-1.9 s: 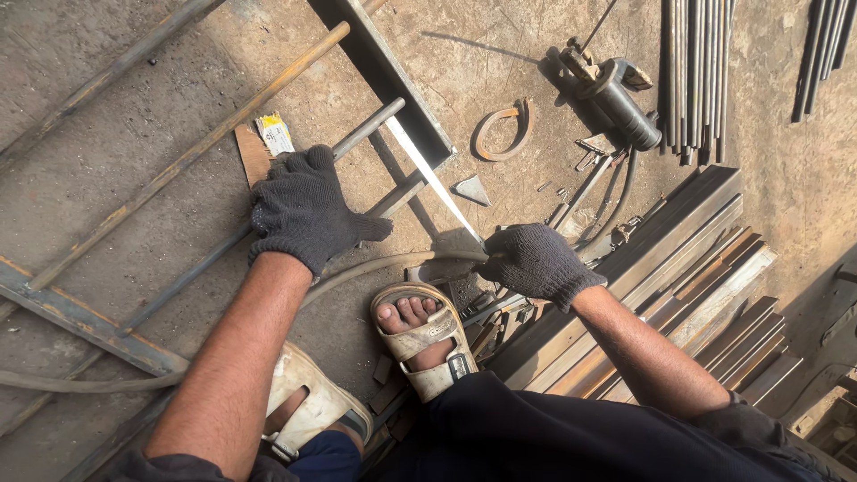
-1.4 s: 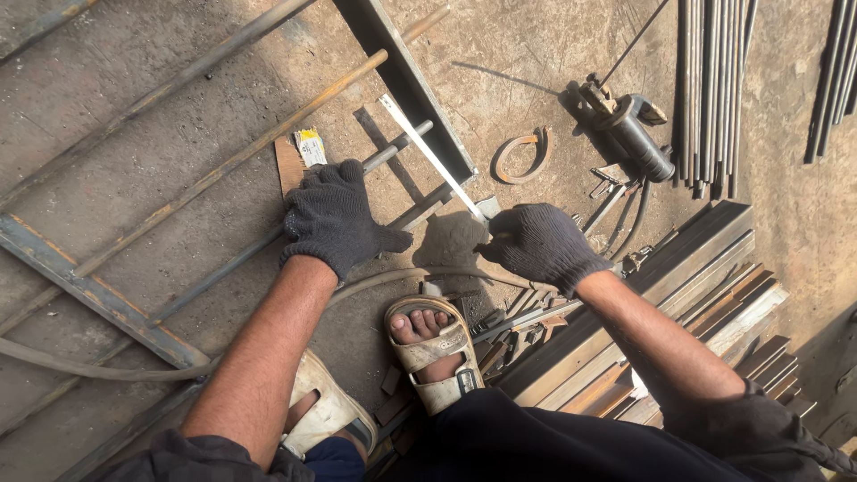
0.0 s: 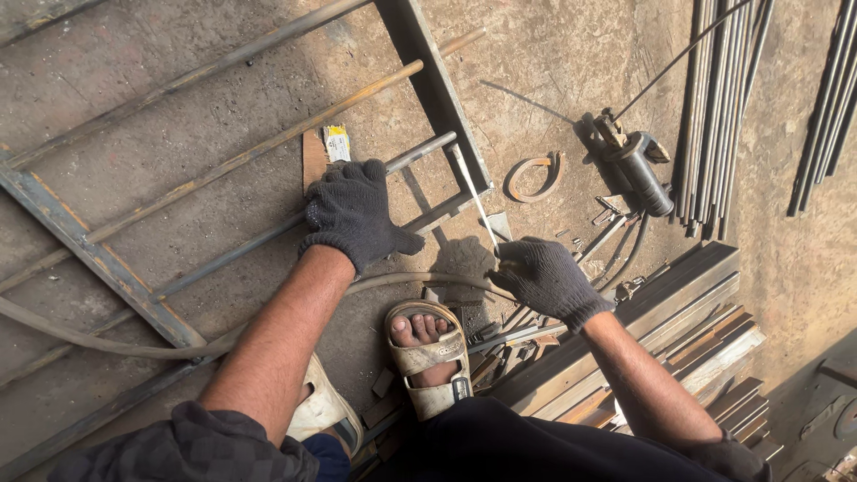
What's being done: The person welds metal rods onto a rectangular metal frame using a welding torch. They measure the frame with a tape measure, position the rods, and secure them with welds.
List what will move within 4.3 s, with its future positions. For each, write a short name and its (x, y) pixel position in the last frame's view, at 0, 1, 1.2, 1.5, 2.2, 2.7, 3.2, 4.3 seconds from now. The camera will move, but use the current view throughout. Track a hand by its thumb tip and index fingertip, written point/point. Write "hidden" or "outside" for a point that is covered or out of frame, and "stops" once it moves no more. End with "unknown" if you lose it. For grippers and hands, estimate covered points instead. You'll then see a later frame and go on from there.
black welding torch with electrode: (635, 170) (635, 170) (635, 170) (631, 162) (604, 336) (602, 348) (601, 341) (593, 330)
right hand: (486, 277)/(491, 253) (527, 306)/(537, 286) (562, 228)/(588, 201) (585, 158)/(636, 136) (568, 366)/(585, 315) (572, 377)/(584, 332) (573, 372)/(581, 329) (565, 360)/(581, 328)

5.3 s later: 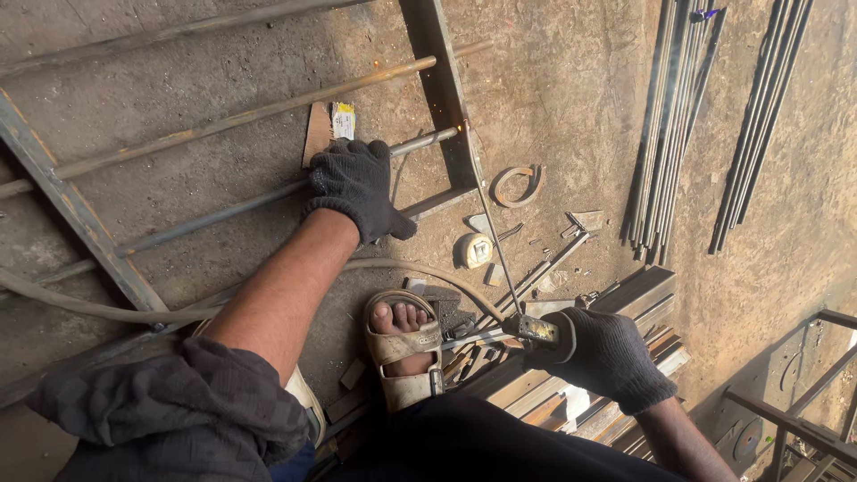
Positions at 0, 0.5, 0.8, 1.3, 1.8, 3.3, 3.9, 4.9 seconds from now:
black welding torch with electrode: (562, 336) (558, 334) (558, 333) (561, 329) (563, 331) (562, 330) (560, 325) (608, 200)
left hand: (409, 236)/(370, 154) (406, 237)/(367, 159) (407, 238)/(369, 157) (407, 235)/(371, 156) (407, 238)/(369, 154) (407, 239)/(368, 156) (407, 240)/(368, 158) (386, 211)/(350, 152)
right hand: (531, 364)/(544, 325) (533, 361)/(542, 324) (533, 357)/(546, 325) (535, 355)/(546, 322) (532, 357)/(544, 320) (535, 356)/(543, 323) (535, 349)/(542, 320) (581, 193)/(596, 197)

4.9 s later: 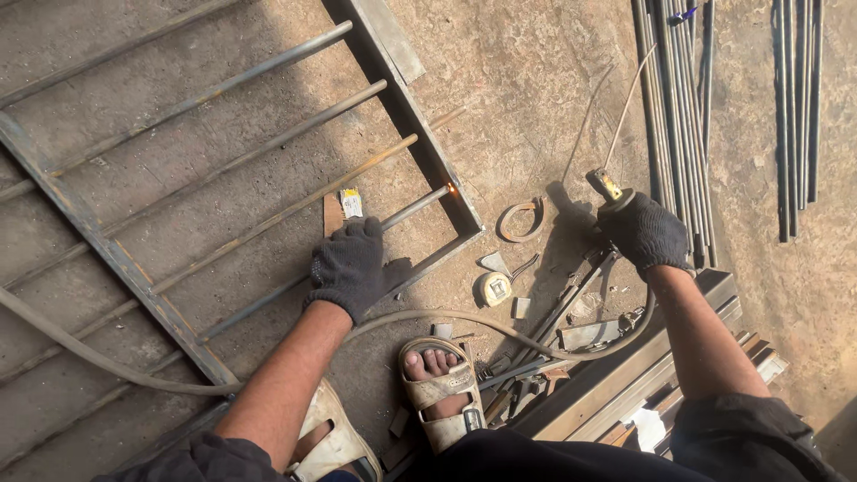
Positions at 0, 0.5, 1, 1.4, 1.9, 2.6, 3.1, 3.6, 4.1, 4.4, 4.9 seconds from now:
tape measure: (494, 288) (495, 289) (495, 255) (497, 225) (543, 153) (533, 254) stops
black welding torch with electrode: (621, 212) (623, 214) (623, 214) (623, 214) (619, 208) (615, 201) (535, 305) (519, 299) (520, 298) (521, 299) (532, 297)
left hand: (406, 264)/(367, 220) (460, 257)/(439, 248) (488, 235)/(486, 250) (458, 187)/(453, 218) (350, 178)/(334, 174) stops
right hand: (597, 209)/(616, 209) (479, 318)/(485, 263) (480, 271)/(490, 241) (497, 249)/(489, 218) (533, 177)/(530, 148) (587, 212)/(625, 196) (526, 333)/(532, 282) (511, 331)/(519, 285) (509, 330)/(518, 285) (509, 331)/(518, 282) (519, 316)/(529, 279)

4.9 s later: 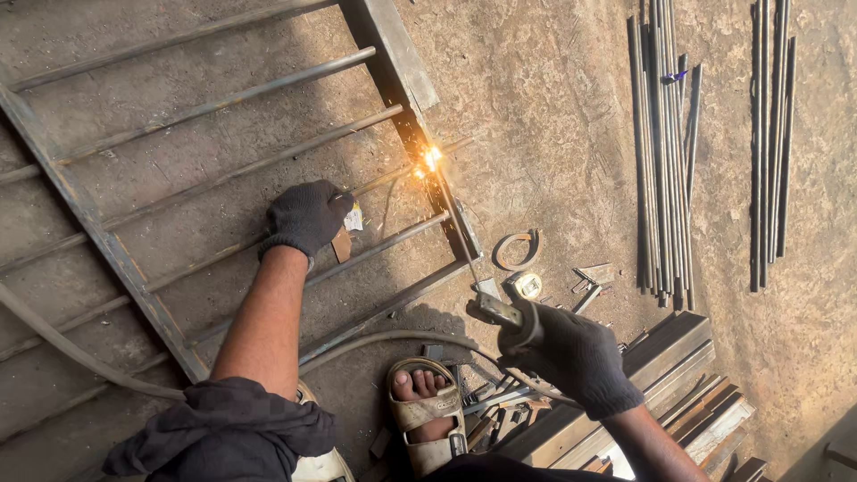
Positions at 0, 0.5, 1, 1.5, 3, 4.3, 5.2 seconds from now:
tape measure: (525, 285) (525, 285) (509, 286) (478, 223) (509, 304) (484, 314) (617, 314)
black welding torch with electrode: (522, 327) (584, 218) (589, 227) stops
blue-gray metal rod: (107, 142) (107, 142) (107, 142) (107, 142) (83, 165) (107, 160) (54, 164)
left hand: (357, 191)/(341, 194) (359, 190)/(339, 191) (347, 178)/(330, 166) (472, 178)/(490, 184) (294, 88)/(268, 79) (309, 102)/(278, 94) (314, 112)/(289, 103)
right hand: (508, 345)/(520, 309) (560, 223)/(588, 213) (508, 302)/(502, 264) (491, 203)/(486, 172) (500, 333)/(500, 302) (476, 344)/(476, 318) (587, 336)/(600, 335)

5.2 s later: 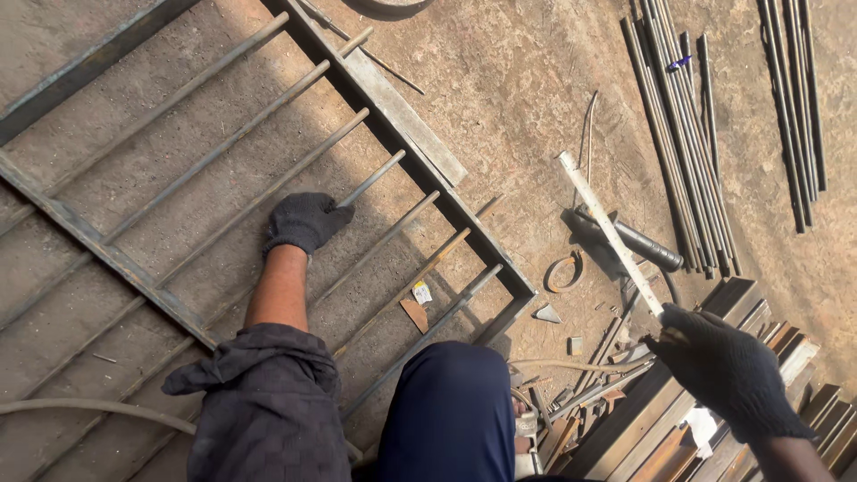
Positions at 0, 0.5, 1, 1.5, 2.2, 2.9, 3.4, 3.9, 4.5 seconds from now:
tape measure: (672, 328) (555, 283) (412, 184) (503, 288) (512, 277) (485, 273) stops
blue-gray metal rod: (201, 325) (212, 324) (206, 326) (226, 310) (234, 310) (222, 315) stops
left hand: (365, 208)/(339, 200) (364, 208)/(337, 202) (362, 199)/(338, 200) (363, 197)/(327, 180) (429, 151)/(418, 170) (368, 195)/(341, 195) (371, 206)/(344, 200) (366, 196)/(343, 200) (371, 196)/(350, 193)
right hand: (648, 342)/(659, 338) (550, 296)/(550, 286) (393, 206)/(417, 201) (494, 305)/(497, 270) (503, 300)/(507, 261) (474, 286)/(480, 280) stops

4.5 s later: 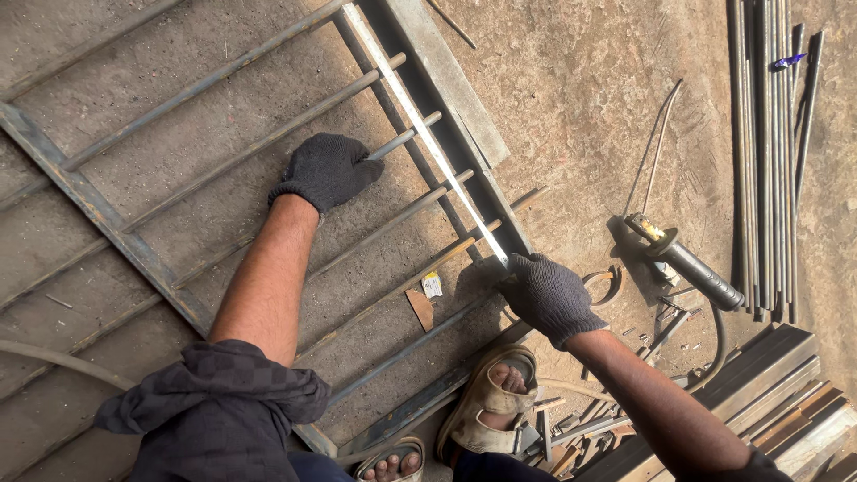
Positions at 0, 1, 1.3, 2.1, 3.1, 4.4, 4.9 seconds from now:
tape measure: (514, 270) (523, 270) (523, 270) (524, 271) (527, 273) (575, 360) (565, 356)
blue-gray metal rod: (198, 277) (196, 265) (196, 265) (201, 261) (204, 253) (215, 261) (217, 270)
left hand: (394, 163)/(371, 156) (396, 170)/(373, 159) (397, 170)/(372, 157) (394, 173)/(373, 162) (396, 172)/(373, 175) (389, 175)/(365, 178) (380, 178)/(359, 184)
right hand: (499, 284)/(505, 274) (508, 283)/(511, 274) (507, 283)/(511, 274) (509, 286)/(512, 274) (510, 288)/(517, 277) (563, 374)/(569, 352) (553, 373)/(558, 351)

